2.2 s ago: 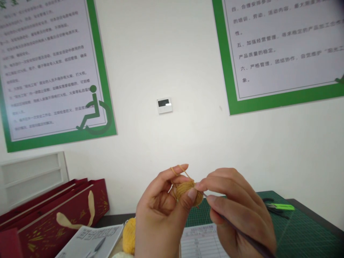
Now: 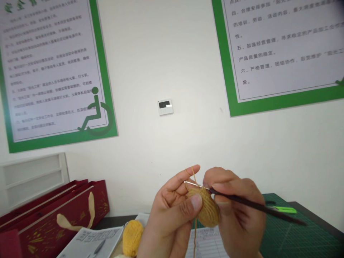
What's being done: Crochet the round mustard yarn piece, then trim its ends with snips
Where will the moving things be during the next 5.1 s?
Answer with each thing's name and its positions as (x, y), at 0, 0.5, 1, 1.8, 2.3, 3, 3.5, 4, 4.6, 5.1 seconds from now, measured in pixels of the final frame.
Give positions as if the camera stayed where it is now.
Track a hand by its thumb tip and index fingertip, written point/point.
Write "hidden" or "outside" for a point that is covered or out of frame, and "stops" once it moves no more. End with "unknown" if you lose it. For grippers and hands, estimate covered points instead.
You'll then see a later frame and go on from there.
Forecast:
round mustard crochet piece: (203, 206) (194, 198) (193, 196) (191, 194) (195, 197) (191, 193) (190, 198) (193, 206) (192, 197) (191, 197)
crochet hook with dark red handle: (243, 201) (218, 176) (232, 174) (259, 180) (250, 224) (263, 206) (224, 181) (234, 178) (228, 173) (248, 174)
left hand: (204, 195)/(197, 167) (201, 190)/(192, 172) (199, 185)/(177, 157) (197, 184)/(176, 158) (200, 186)/(170, 156) (197, 182)/(164, 154) (197, 184)/(168, 154) (195, 193)/(186, 158) (200, 187)/(178, 157) (199, 185)/(177, 157)
right hand: (220, 197)/(220, 194) (216, 169)/(214, 189) (225, 174)/(219, 177) (229, 181)/(225, 182) (217, 201)/(216, 198) (219, 189)/(216, 187) (205, 179)/(208, 185) (229, 178)/(222, 185) (222, 173)/(215, 177) (230, 177)/(224, 179)

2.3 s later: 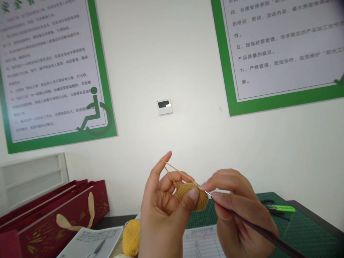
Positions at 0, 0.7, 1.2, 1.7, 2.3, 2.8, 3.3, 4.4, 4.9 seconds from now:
round mustard crochet piece: (192, 196) (189, 193) (188, 197) (191, 206) (189, 197) (189, 196) (186, 196) (187, 202) (189, 201)
crochet hook with dark red handle: (247, 223) (261, 206) (222, 181) (232, 177) (226, 173) (246, 174) (238, 228) (250, 179) (235, 192)
left hand: (198, 186)/(169, 156) (195, 182)/(162, 154) (195, 184)/(167, 154) (193, 192)/(185, 158) (198, 186)/(177, 156) (196, 185)/(175, 157) (195, 185)/(173, 159) (196, 182)/(169, 153) (198, 185)/(172, 156)
right hand: (215, 201)/(213, 198) (217, 189)/(214, 186) (203, 179)/(206, 185) (227, 177)/(219, 185) (220, 173)/(213, 176) (228, 177)/(222, 178) (210, 196)/(202, 199) (224, 178)/(219, 181) (205, 185)/(208, 188)

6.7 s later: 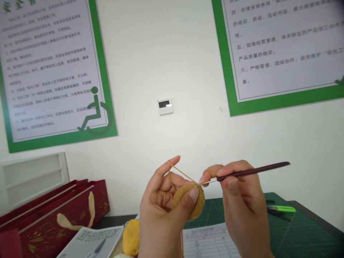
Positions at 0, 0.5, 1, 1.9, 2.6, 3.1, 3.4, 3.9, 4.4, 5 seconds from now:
round mustard crochet piece: (189, 201) (193, 205) (193, 212) (188, 203) (190, 210) (195, 197) (196, 195) (196, 191) (195, 191) (196, 196)
crochet hook with dark red handle: (243, 173) (246, 227) (235, 210) (216, 180) (224, 177) (223, 171) (226, 169) (239, 168) (262, 221) (227, 188)
left hand: (199, 185)/(177, 159) (202, 188)/(180, 160) (202, 189)/(179, 159) (198, 187)/(177, 158) (197, 194)/(188, 164) (204, 184)/(188, 162) (204, 183)/(187, 161) (203, 184)/(187, 164) (201, 182)/(188, 166) (202, 185)/(181, 156)
right hand: (229, 175)/(223, 178) (213, 200)/(207, 203) (206, 198)/(207, 200) (206, 175)/(208, 187) (228, 169)/(223, 189) (217, 168)/(213, 175) (222, 163)/(219, 173) (226, 166)/(223, 172) (212, 189)/(213, 196) (205, 185)/(210, 185)

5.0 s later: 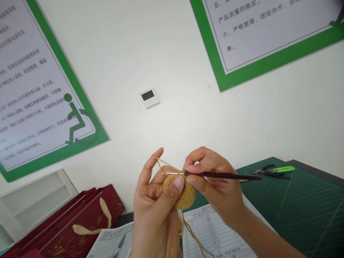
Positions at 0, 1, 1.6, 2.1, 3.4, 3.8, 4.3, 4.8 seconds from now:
round mustard crochet piece: (180, 191) (178, 192) (179, 199) (177, 193) (175, 191) (176, 196) (172, 196) (176, 200)
crochet hook with dark red handle: (212, 175) (196, 165) (221, 163) (198, 158) (269, 194) (251, 223) (211, 214) (203, 156)
left hand: (184, 178)/(160, 150) (186, 179)/(150, 145) (182, 184)/(166, 148) (184, 176)/(151, 146) (184, 174)/(148, 148) (184, 178)/(144, 145) (182, 178)/(149, 148) (183, 182)/(148, 144)
right hand: (187, 178)/(191, 177) (189, 160)/(195, 170) (207, 167)/(205, 170) (198, 150)/(198, 171) (203, 180)/(198, 185) (193, 188)/(188, 196) (189, 185)/(185, 192) (202, 146)/(202, 168)

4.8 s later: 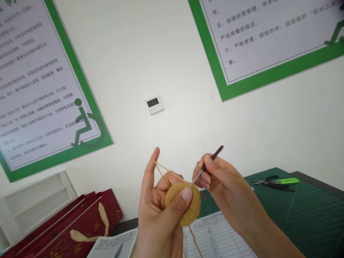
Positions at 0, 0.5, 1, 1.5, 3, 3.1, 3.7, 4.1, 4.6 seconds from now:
crochet hook with dark red handle: (207, 164) (247, 208) (222, 166) (216, 165) (241, 225) (241, 225) (231, 201) (248, 183) (214, 161)
left hand: (190, 187)/(157, 151) (193, 184)/(159, 152) (191, 199)/(175, 157) (193, 183)/(163, 153) (191, 180)/(160, 155) (191, 180)/(160, 154) (194, 186)/(167, 157) (190, 179)/(153, 153) (192, 186)/(159, 153)
right hand: (208, 155)/(206, 175) (200, 184)/(202, 189) (222, 159)/(218, 176) (201, 167)/(203, 169) (207, 189)/(203, 204) (205, 193)/(201, 205) (196, 189)/(197, 193) (207, 183)/(206, 179) (207, 156)/(212, 174)

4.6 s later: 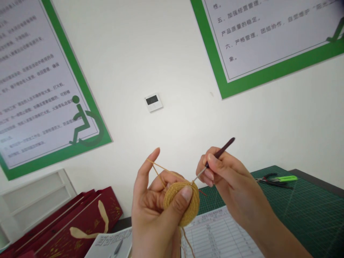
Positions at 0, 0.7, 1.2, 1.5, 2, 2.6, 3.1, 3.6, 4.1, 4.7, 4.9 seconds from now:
round mustard crochet piece: (182, 203) (186, 204) (182, 207) (186, 199) (183, 199) (183, 197) (185, 204) (188, 201) (185, 205) (184, 209) (178, 209)
crochet hook with dark red handle: (213, 158) (234, 212) (215, 163) (211, 163) (232, 155) (262, 216) (229, 188) (259, 201) (206, 167) (230, 193) (232, 169)
left hand: (190, 184)/(156, 150) (197, 187)/(173, 153) (191, 192)/(171, 155) (194, 182)/(164, 152) (194, 180)/(164, 153) (192, 181)/(164, 156) (192, 186)/(165, 156) (195, 183)/(158, 152) (195, 190)/(168, 154) (191, 193)/(177, 158) (190, 198)/(175, 156)
right hand: (206, 154)/(211, 172) (200, 189)/(198, 193) (215, 157)/(216, 177) (205, 162)/(203, 169) (219, 159)/(215, 163) (205, 192)/(202, 199) (197, 191)/(200, 190) (205, 188)/(205, 185) (200, 157)/(208, 177) (198, 193)/(198, 189) (220, 172)/(216, 178)

